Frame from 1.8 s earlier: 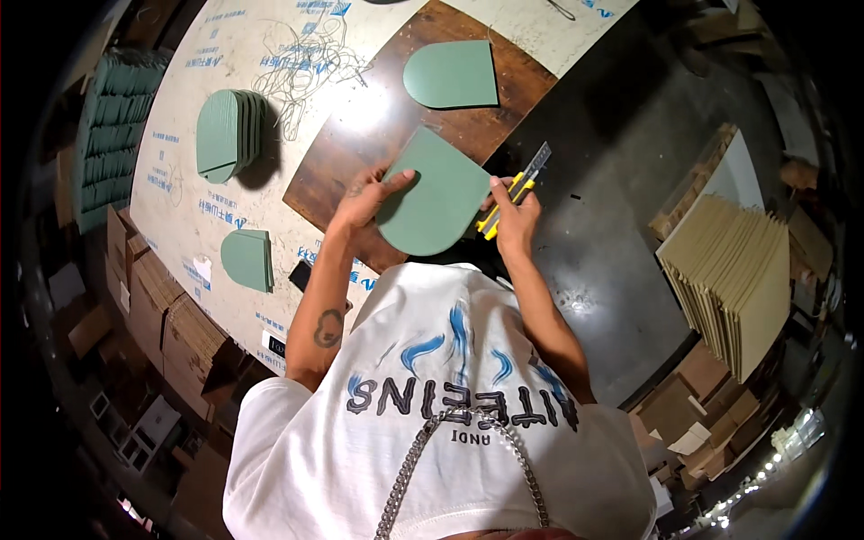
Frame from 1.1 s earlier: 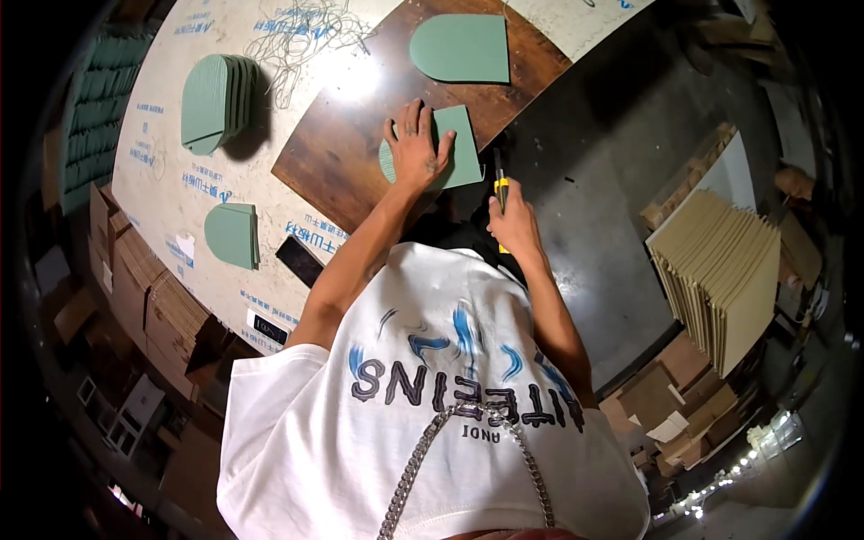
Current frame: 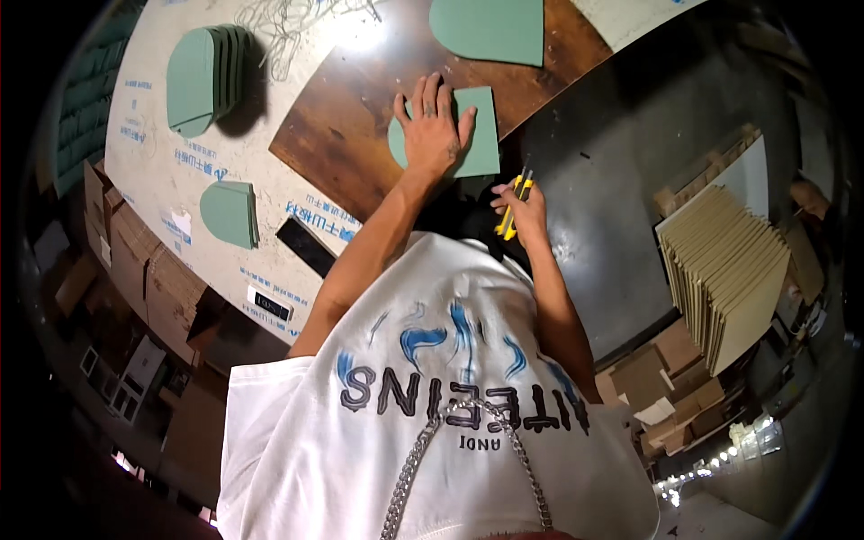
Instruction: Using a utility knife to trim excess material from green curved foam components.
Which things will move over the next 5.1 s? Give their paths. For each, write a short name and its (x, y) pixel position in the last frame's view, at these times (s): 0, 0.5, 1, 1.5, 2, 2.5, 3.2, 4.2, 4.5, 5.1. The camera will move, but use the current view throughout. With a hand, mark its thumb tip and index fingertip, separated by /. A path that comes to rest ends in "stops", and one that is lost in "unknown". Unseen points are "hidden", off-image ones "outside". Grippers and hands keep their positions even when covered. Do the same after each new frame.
green arch-shaped foam piece: (448, 134) (484, 171) (456, 294) (434, 321) (454, 279) (543, 221) (578, 197) (476, 249) (480, 199) (483, 93)
green arch-shaped foam piece: (490, 24) (490, 24) (490, 24) (490, 24) (490, 24) (491, 23) (344, 124) (296, 178) stops
yellow and black utility knife: (516, 202) (594, 195) (659, 379) (618, 429) (624, 336) (630, 268) (666, 245) (644, 326) (647, 302) (537, 154)
left hand: (473, 116)/(448, 90) (446, 167)/(440, 128) (379, 285)/(369, 236) (382, 282)/(368, 251) (381, 243)/(389, 180) (501, 62)/(494, 75) (426, 95)/(393, 65) (403, 230)/(414, 181) (421, 204)/(427, 157) (430, 108)/(450, 90)
right hand: (503, 186)/(508, 185) (553, 191)/(560, 171) (566, 361)/(618, 334) (551, 401)/(585, 383) (588, 322)/(593, 274) (614, 246)/(646, 205) (638, 231)/(671, 196) (608, 303)/(625, 289) (653, 266)/(636, 265) (529, 135)/(532, 128)

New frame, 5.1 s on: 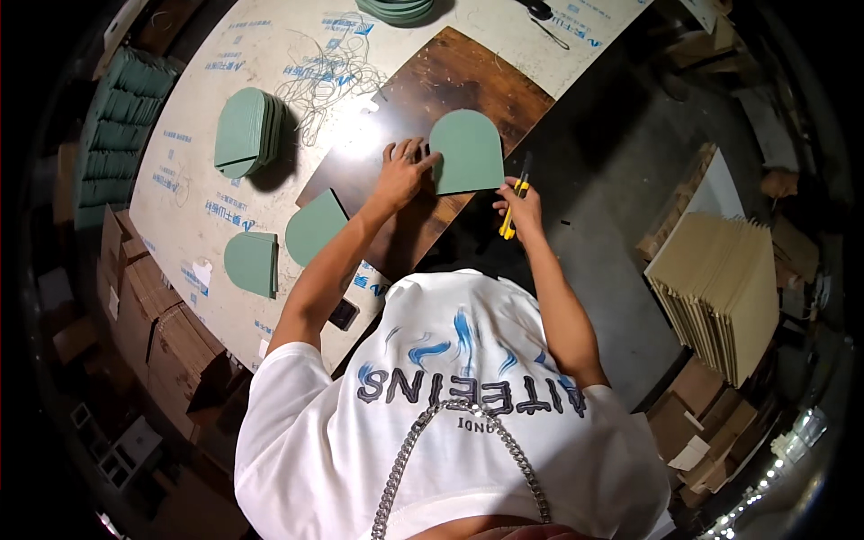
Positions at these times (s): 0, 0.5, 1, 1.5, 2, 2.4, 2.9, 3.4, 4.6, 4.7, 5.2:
green arch-shaped foam piece: (466, 153) (466, 145) (473, 142) (472, 146) (471, 149) (461, 141) (463, 140) (459, 131) (438, 113) stops
yellow and black utility knife: (516, 200) (533, 224) (503, 194) (515, 197) (504, 146) (512, 159) (522, 147) (510, 107) (504, 110) (503, 108) (471, 89)
thin curled foam trimming strip: hidden hidden hidden hidden (503, 131) (511, 140) (521, 136) (514, 98) (502, 106) (502, 103) (457, 69)
left hand: (427, 169)/(440, 153) (472, 139)/(463, 116) (468, 120)/(455, 102) (462, 122)/(452, 108) (461, 123)/(455, 110) (459, 108)/(442, 94) (454, 112)/(441, 103) (466, 104)/(457, 92) (429, 85)/(408, 74) (421, 101)/(398, 95) (421, 105)/(402, 100)
right hand: (506, 184)/(508, 181) (532, 211)/(525, 206) (506, 215)/(510, 195) (517, 214)/(520, 194) (509, 162)/(510, 144) (516, 175)/(516, 155) (523, 163)/(523, 141) (520, 121)/(510, 101) (517, 120)/(501, 98) (517, 120)/(501, 96) (482, 94)/(468, 79)

